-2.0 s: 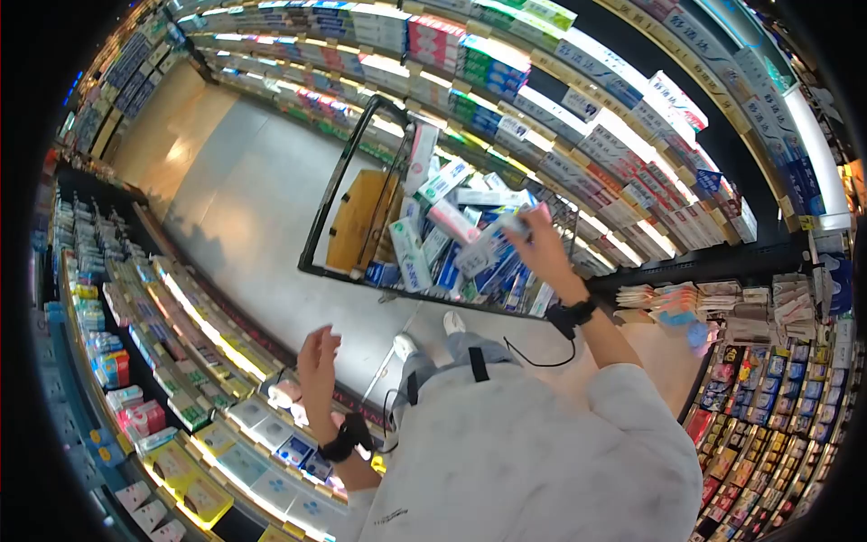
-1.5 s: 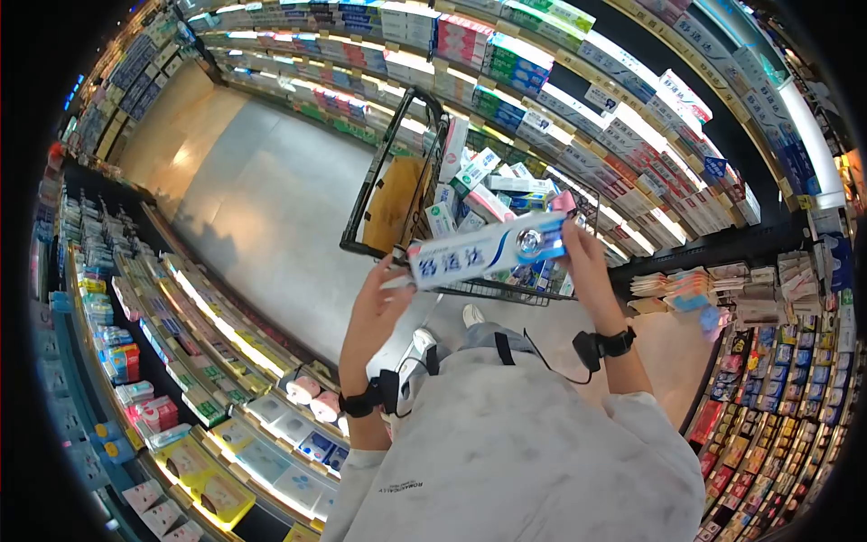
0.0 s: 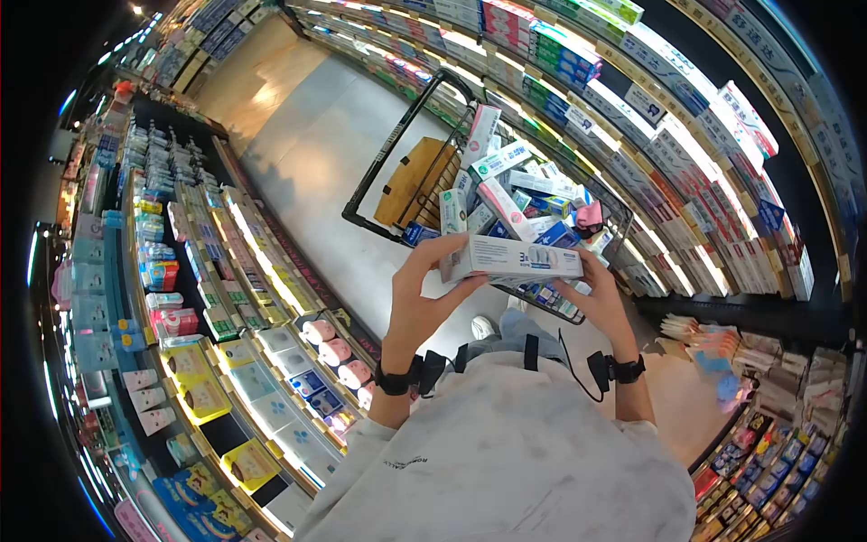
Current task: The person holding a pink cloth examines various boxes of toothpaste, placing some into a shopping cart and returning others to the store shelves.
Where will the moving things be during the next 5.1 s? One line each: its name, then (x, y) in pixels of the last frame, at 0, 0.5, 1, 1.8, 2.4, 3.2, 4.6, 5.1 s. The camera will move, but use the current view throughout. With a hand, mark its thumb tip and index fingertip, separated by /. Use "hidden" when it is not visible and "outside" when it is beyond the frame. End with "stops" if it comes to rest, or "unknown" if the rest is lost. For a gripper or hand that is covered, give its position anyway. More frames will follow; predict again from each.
white and blue Sensodyne toothpaste box: (515, 259) (493, 318) (599, 300) (700, 94) (677, 43) (677, 45) (671, 54) (672, 56)
black wire shopping cart: (485, 201) (485, 201) (485, 201) (499, 206) (498, 209) (494, 210) (495, 212) (502, 216)
left hand: (478, 283)/(462, 237) (457, 311)/(450, 277) (560, 298)/(544, 269) (477, 267)/(461, 284) (487, 271)/(487, 276) stops
right hand: (556, 287)/(566, 254) (533, 356)/(544, 293) (636, 323)/(629, 288) (726, 125)/(729, 103) (700, 60)/(699, 42) (700, 59)/(698, 42) (688, 60)/(683, 46) (655, 100)/(645, 87)

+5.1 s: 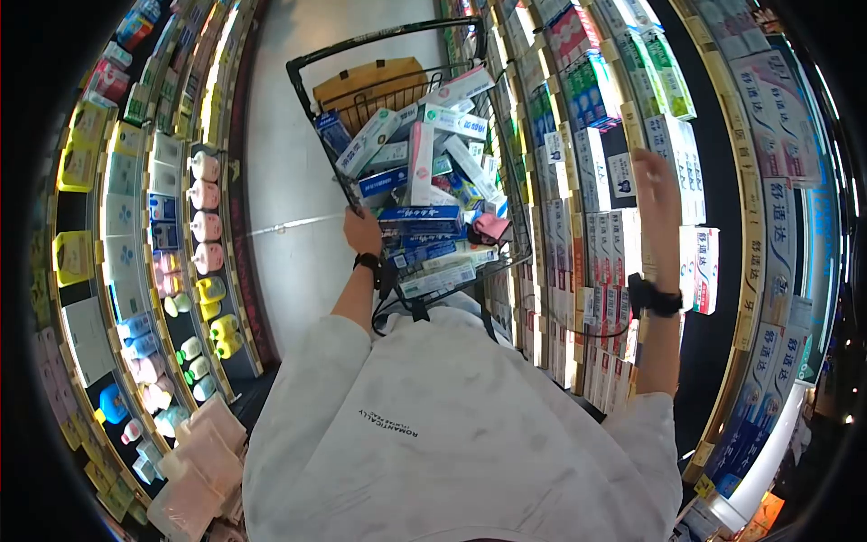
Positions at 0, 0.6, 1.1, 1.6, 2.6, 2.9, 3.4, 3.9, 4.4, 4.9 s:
white and green toothpaste box: (438, 280) (437, 280) (436, 276) (539, 299) (307, 325) (217, 275) (220, 156) (216, 8) outside outside
black wire shopping cart: (417, 169) (416, 177) (414, 172) (421, 158) (429, 152) stops
left hand: (362, 205)/(361, 210) (361, 204)/(362, 209) (360, 205)/(359, 207) (366, 205)/(355, 206) (273, 322)/(271, 324) (171, 265)/(195, 289) (176, 151)/(192, 143) outside/(198, 3) outside outside
right hand: (636, 169)/(637, 153) (454, 276)/(465, 257) (439, 284)/(459, 264) (567, 328)/(562, 316) (356, 350)/(335, 336) (222, 286)/(229, 287) (240, 139)/(240, 149) outside/(224, 2) outside outside

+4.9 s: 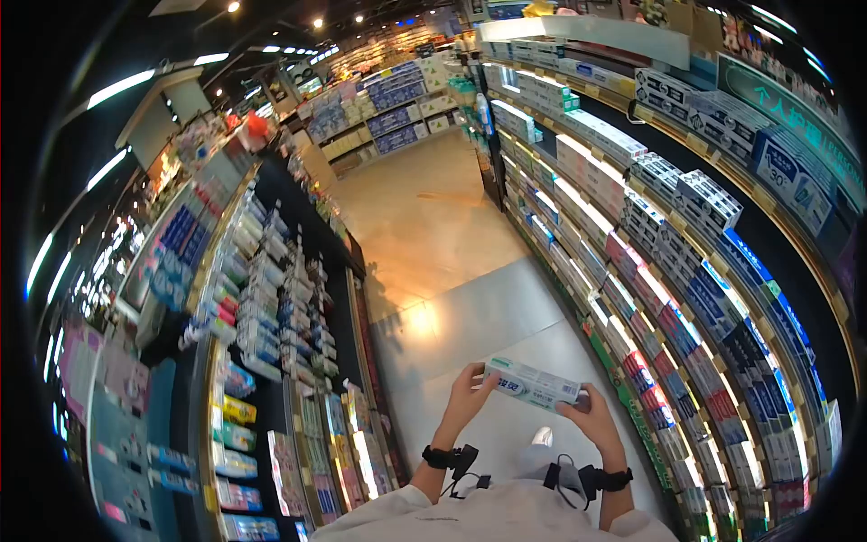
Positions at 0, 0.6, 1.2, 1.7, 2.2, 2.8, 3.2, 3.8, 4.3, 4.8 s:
white and green toothpaste box: (532, 385) (550, 194) (587, 110) stops
left hand: (496, 375)/(489, 363) (483, 201)/(489, 205) (505, 154)/(509, 159) (536, 137)/(540, 143) (535, 137)/(539, 143) (523, 135)/(528, 140) (522, 137)/(527, 142) (517, 140)/(521, 145) (528, 152)/(532, 159) (573, 180)/(577, 189)
right hand: (559, 403)/(568, 387) (570, 207)/(580, 196) (593, 120)/(605, 114) (593, 117)/(602, 119) (589, 118)/(602, 121) (591, 119)/(606, 118) (590, 119)/(603, 116) (589, 118)/(603, 114) (586, 121)/(599, 117) (584, 209)/(577, 220)

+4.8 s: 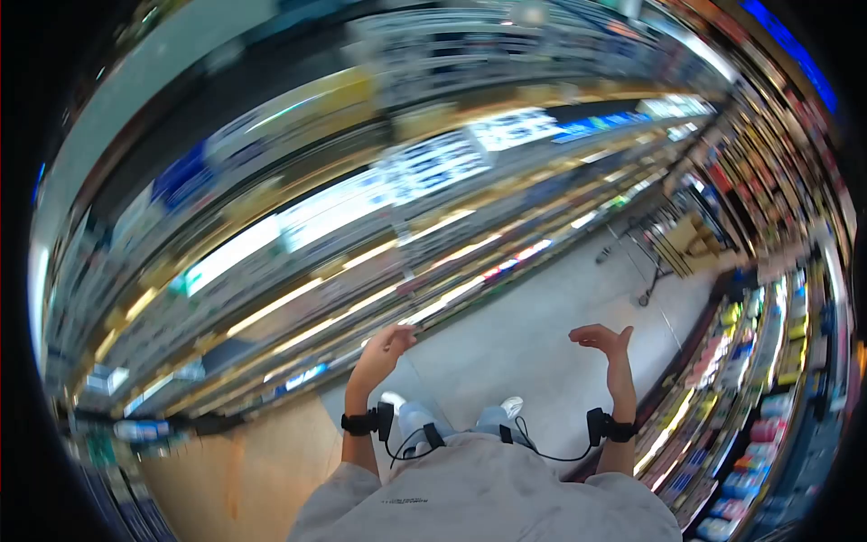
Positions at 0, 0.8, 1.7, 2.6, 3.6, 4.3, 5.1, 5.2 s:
navy and white toothpaste box: hidden hidden hidden hidden (725, 202) (770, 265) (728, 264) (718, 268)
left hand: (404, 333)/(413, 330) (692, 253)/(684, 274) (734, 239)/(727, 227) (795, 208)/(797, 198) (784, 239)/(783, 231) (779, 313)/(776, 309) (733, 277)/(729, 281) (719, 287)/(720, 286)
right hand: (628, 324)/(577, 336) (737, 343)/(727, 343) (767, 310)/(764, 311) (715, 218)/(713, 218) (728, 205)/(726, 193) (772, 252)/(764, 265) (726, 258)/(715, 258) (718, 263)/(706, 262)

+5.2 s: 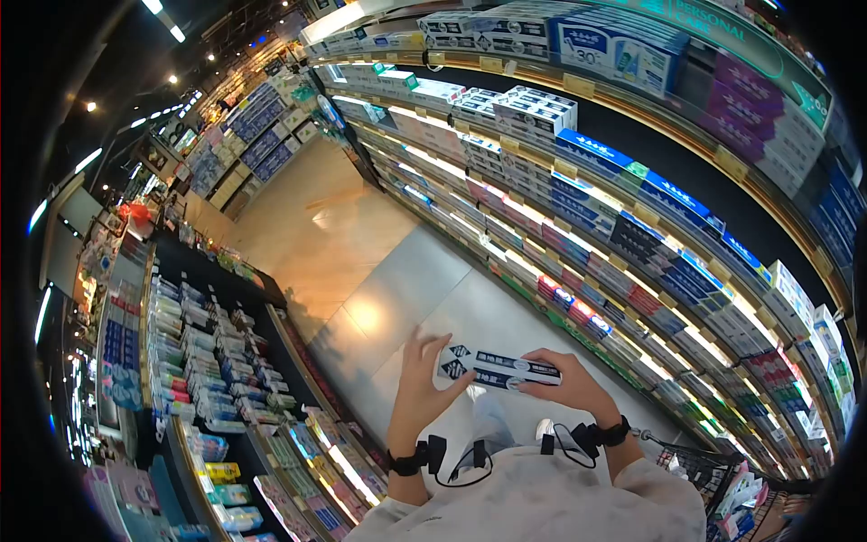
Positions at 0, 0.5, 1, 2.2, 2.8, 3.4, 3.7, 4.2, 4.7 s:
navy and white toothpaste box: (500, 369) (438, 236) (450, 91) (476, 102) (457, 89) (468, 98) (468, 99) (464, 95) (460, 92)
left hand: (467, 370)/(449, 337) (425, 251)/(430, 229) (440, 102)/(447, 87) (466, 94)/(472, 89) (444, 102)/(449, 94) (480, 115)/(492, 95) (479, 114)/(490, 93) unknown
right hand: (523, 389)/(522, 364) (470, 251)/(483, 230) (520, 187)/(524, 184) (451, 176)/(460, 176) (456, 199)/(465, 201) (462, 242)/(471, 242) (464, 240)/(472, 238) (463, 223)/(471, 221) (464, 235)/(473, 232)

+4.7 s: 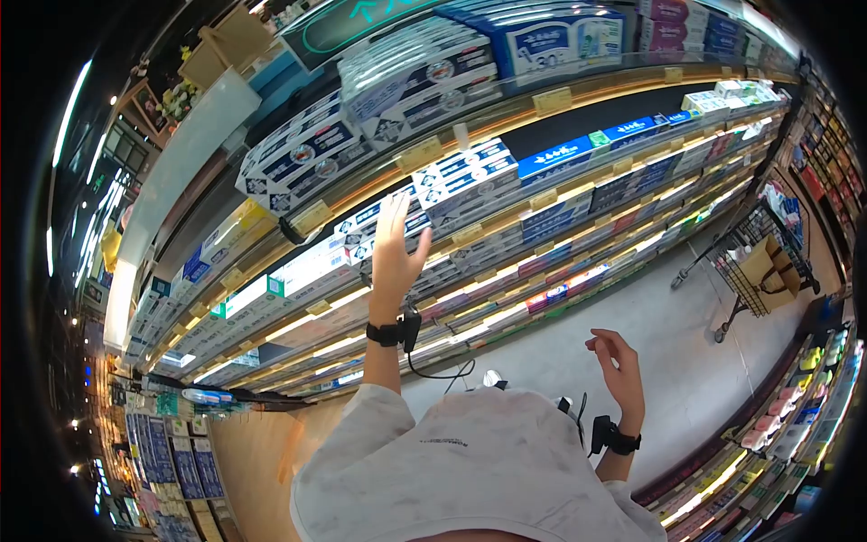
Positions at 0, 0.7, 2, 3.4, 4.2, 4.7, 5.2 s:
white and blue Sensodyne toothpaste box: hidden hidden hidden (813, 207) (820, 239) (853, 287) (860, 280)
left hand: (428, 230)/(408, 197) (691, 250)/(689, 247) (741, 186)/(734, 180) (757, 206)/(751, 201) (818, 233)/(809, 216) (855, 276)/(850, 256) unknown
right hand: (600, 343)/(595, 333) (724, 383)/(723, 373) (783, 233)/(781, 236) (831, 216)/(830, 224) (833, 251)/(827, 256) (855, 304)/(848, 308) (859, 299)/(857, 299)

